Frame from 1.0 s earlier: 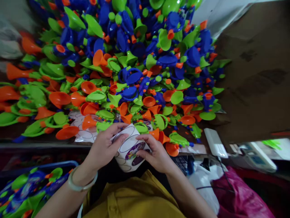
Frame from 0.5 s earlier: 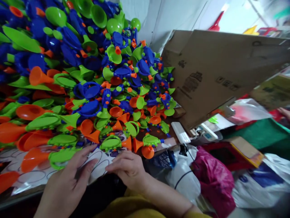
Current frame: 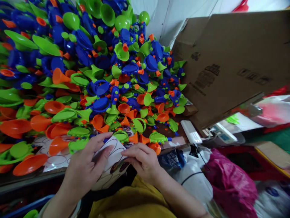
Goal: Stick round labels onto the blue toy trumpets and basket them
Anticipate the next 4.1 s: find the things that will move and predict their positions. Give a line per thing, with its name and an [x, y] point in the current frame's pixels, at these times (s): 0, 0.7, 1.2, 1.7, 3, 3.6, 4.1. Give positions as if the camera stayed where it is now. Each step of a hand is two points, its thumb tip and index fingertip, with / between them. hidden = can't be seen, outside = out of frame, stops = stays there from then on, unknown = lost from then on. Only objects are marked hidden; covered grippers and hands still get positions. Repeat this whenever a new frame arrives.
white label sheet, nearly empty: [110, 162] [106, 158] [106, 155] [50, 203] hidden [76, 141] [76, 141]
green trumpet with orange bell: [77, 146] [77, 146] [77, 146] [77, 146] hidden [69, 152] [72, 149]
colorful oval label: [119, 165] [140, 130] [137, 143] [147, 156] hidden hidden hidden
purple oval barcode label: hidden [123, 162] [123, 158] [130, 172] hidden hidden hidden
left hand: [111, 146]/[110, 134] [101, 135]/[99, 129] [108, 139]/[106, 134] [83, 156]/[86, 156] unknown
right hand: [125, 157]/[120, 154] [132, 159]/[141, 141] [132, 157]/[140, 146] [141, 163]/[148, 147] [118, 150]/[121, 135] [121, 143]/[126, 128] [126, 144]/[133, 128]

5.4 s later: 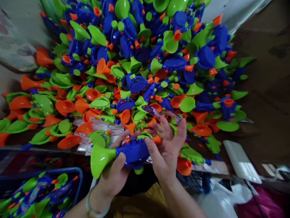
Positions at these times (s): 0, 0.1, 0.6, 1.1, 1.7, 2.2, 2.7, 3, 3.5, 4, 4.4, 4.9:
blue trumpet with green bell: [131, 151] [127, 147] [133, 147] [133, 147] [132, 149] [129, 147] [137, 137] [136, 142] [134, 146] [134, 147] [133, 147] hidden
colorful oval label: [172, 116] [188, 113] [173, 122] [172, 126] [173, 129] [188, 112] [146, 148] [146, 147] [137, 152] [138, 152] [137, 151] hidden
purple oval barcode label: [151, 111] [156, 116] [138, 151] [138, 150] [138, 151] [134, 149] hidden hidden hidden hidden hidden hidden
left hand: [121, 150]/[124, 132] [121, 149]/[120, 130] [135, 165]/[127, 136] [134, 157]/[128, 136] [132, 154]/[122, 138] [131, 151]/[124, 136] [139, 162]/[130, 140] [133, 150]/[128, 134] [132, 158]/[132, 135] [133, 155]/[131, 136] [132, 154]/[131, 138] unknown
right hand: [152, 136]/[188, 118] [158, 134]/[193, 118] [146, 146]/[180, 125] [147, 145]/[182, 126] [152, 143]/[188, 136] [153, 135]/[188, 118] [122, 191]/[160, 140] [153, 151]/[155, 142] [144, 142]/[144, 141] [145, 142]/[144, 141] [144, 142]/[142, 141] [148, 153]/[147, 150]

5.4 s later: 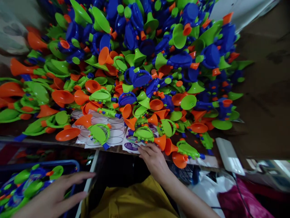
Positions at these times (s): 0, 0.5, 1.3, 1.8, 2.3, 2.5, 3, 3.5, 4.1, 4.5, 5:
white sheet of purple oval labels: [137, 142] [143, 147] [127, 158] [133, 140] [129, 155] [131, 153] [136, 153] [134, 146] [132, 153] [136, 152] [157, 137]
colorful oval label: hidden hidden [110, 142] [117, 139] [118, 144] [119, 147] [121, 154] [128, 213] [141, 143] [140, 141] [131, 188]
purple oval barcode label: hidden hidden [122, 142] [128, 138] [131, 143] [132, 146] [134, 153] [129, 145] [130, 154] [133, 153] [128, 174]
purple oval barcode label: hidden hidden [123, 171] hidden hidden hidden hidden hidden hidden hidden [158, 149]
left hand: [93, 196]/[100, 175] [117, 143]/[132, 156] [118, 143]/[115, 132] [118, 151]/[117, 145] [125, 152]/[127, 152] [123, 149]/[127, 156] [119, 140]/[121, 144] [113, 131]/[116, 132] [127, 139]/[124, 139] [128, 139]/[125, 137] [150, 125]/[154, 121]
right hand: [141, 153]/[135, 148] [157, 148]/[152, 150] [145, 158]/[142, 150] [153, 145]/[149, 142] [132, 152]/[127, 147] [137, 155]/[126, 150] [130, 179]/[125, 174] [130, 187]/[121, 186] [139, 154]/[138, 146] [141, 149]/[137, 147] [132, 189]/[127, 190]

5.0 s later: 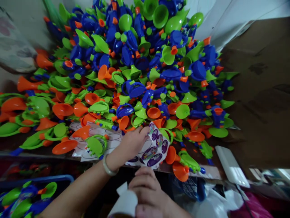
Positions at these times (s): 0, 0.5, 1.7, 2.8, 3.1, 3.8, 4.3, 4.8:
white sheet of purple oval labels: [152, 147] [154, 140] stops
blue trumpet with green bell: [125, 111] [127, 110] [124, 160] [130, 153] [129, 153] [127, 153] [128, 155] [133, 156]
colorful oval label: [125, 205] [167, 145] [140, 127] [172, 129] [171, 129] [168, 128] [167, 119] hidden
purple oval barcode label: [122, 189] hidden [135, 181] [134, 156] [134, 155] [132, 156] [130, 159] hidden
left hand: [147, 135]/[150, 131] [129, 112]/[124, 100] [126, 155]/[125, 145] [132, 161]/[126, 145] [131, 159]/[125, 144] [130, 161]/[123, 146] [125, 157]/[124, 141] [139, 171]/[131, 142]
right hand: [126, 206]/[120, 207] [149, 159]/[169, 146] [134, 177]/[147, 127] [142, 153]/[173, 131] [143, 152]/[173, 132] [143, 149]/[171, 132] [146, 144]/[173, 122] unknown

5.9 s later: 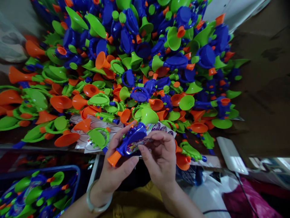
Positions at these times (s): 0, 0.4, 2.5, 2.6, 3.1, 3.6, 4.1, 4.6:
white sheet of purple oval labels: [158, 132] [158, 132] [151, 141] [153, 141] [151, 143] [139, 154] [135, 147] [126, 141]
blue trumpet with green bell: [132, 139] [132, 139] [4, 201] [4, 201] hidden hidden hidden hidden
colorful oval label: hidden hidden [153, 148] [153, 148] [148, 154] [141, 161] [141, 158] [141, 178]
purple oval barcode label: hidden hidden [160, 152] [160, 154] [154, 160] [143, 175] [142, 170] [135, 152]
left hand: [136, 155]/[126, 128] [131, 149]/[126, 129] [80, 183]/[80, 172] [98, 175]/[100, 167] [140, 153]/[138, 152] [138, 154]/[133, 145] [138, 148]/[132, 140] [119, 133]/[118, 129]
right hand: [140, 145]/[151, 139] [141, 146]/[149, 140] [162, 128]/[167, 119] [162, 127]/[166, 119] [161, 126]/[163, 118] [156, 132]/[157, 126] [146, 147]/[145, 148] [149, 167]/[146, 162]

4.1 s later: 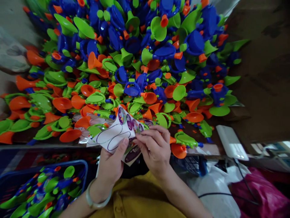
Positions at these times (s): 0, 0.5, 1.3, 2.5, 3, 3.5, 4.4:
white sheet of purple oval labels: [121, 134] [115, 130] [125, 124] [137, 132] stops
blue trumpet with green bell: [132, 90] [132, 90] [132, 90] [134, 93] [146, 134] [130, 135] [127, 132]
colorful oval label: [131, 145] [130, 161] [110, 177] [167, 119] [185, 105] [191, 101] [179, 105]
purple oval barcode label: [132, 156] [127, 142] hidden [150, 110] [169, 102] [154, 102] [133, 136]
left hand: [128, 136]/[124, 131] [110, 125]/[112, 122] [122, 123]/[124, 122] [132, 97]/[133, 88] [142, 168]/[146, 166] [122, 138]/[125, 121] [130, 143]/[121, 128]
right hand: [136, 136]/[135, 136] [138, 153]/[135, 148] [129, 194]/[118, 196] [144, 132]/[168, 122] [164, 118]/[186, 105] [154, 122]/[186, 107] [139, 133]/[172, 112]

